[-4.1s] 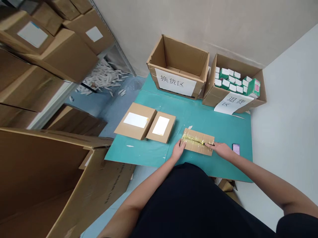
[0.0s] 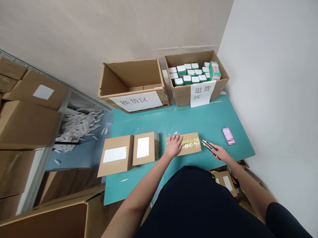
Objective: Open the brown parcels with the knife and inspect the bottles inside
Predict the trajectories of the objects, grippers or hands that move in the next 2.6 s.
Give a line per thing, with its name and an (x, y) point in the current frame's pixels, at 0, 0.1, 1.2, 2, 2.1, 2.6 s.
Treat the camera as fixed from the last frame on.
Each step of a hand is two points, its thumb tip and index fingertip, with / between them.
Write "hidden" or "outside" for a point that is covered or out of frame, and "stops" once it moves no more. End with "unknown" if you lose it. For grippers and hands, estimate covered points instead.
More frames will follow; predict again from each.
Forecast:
yellow and black utility knife: (209, 147) (209, 147) (209, 152) (210, 158) (210, 156) (210, 150)
right hand: (210, 149)/(208, 142) (210, 149)/(208, 142) (211, 155)/(209, 147) (212, 161)/(209, 153) (211, 160)/(209, 153) (211, 153)/(211, 147)

